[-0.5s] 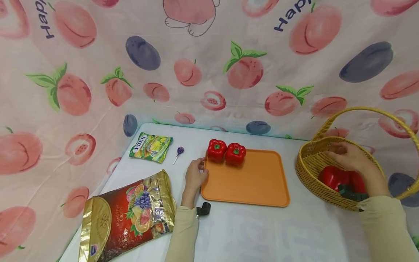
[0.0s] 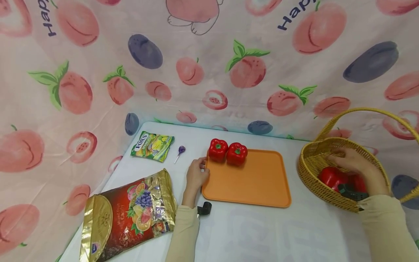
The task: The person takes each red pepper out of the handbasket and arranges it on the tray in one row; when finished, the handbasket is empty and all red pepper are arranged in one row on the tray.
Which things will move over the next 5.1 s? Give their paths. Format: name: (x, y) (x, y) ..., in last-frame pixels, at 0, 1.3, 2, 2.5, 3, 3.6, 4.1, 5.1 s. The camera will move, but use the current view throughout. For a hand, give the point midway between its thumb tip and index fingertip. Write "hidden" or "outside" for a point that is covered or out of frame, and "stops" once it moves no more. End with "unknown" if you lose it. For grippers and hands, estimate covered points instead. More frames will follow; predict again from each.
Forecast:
red bell pepper: (332, 178) (326, 174) (323, 175) (322, 174) (320, 168) (320, 162) (321, 157) (310, 149)
right hand: (329, 154) (323, 155) (318, 160) (318, 163) (320, 157) (321, 153) (323, 148) (316, 142)

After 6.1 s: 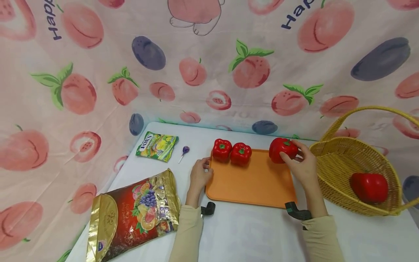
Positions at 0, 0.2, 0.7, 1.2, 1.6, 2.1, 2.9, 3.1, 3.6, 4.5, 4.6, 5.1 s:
red bell pepper: (283, 151) (276, 152) (267, 154) (265, 155) (264, 156) (262, 157) stops
right hand: (287, 146) (279, 147) (271, 150) (267, 153) (266, 154) (265, 154) (266, 154) (268, 153) (266, 154) (282, 148) (287, 147) (313, 143)

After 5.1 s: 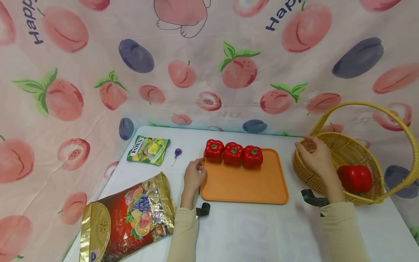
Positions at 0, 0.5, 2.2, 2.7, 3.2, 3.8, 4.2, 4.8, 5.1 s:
red bell pepper: (354, 178) (354, 178) (353, 178) (351, 177) (348, 174) (343, 171) (342, 167) (336, 159) (333, 159)
right hand: (301, 140) (329, 145) (354, 162) (352, 163) unknown

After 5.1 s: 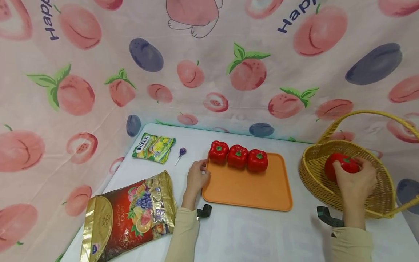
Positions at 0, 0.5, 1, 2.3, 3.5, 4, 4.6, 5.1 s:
red bell pepper: (342, 167) (338, 167) (336, 167) (321, 156) (285, 159) (282, 162) (280, 162) (279, 160)
right hand: (348, 159) (346, 161) (342, 162) (325, 152) (287, 157) (284, 159) (284, 161) (281, 162)

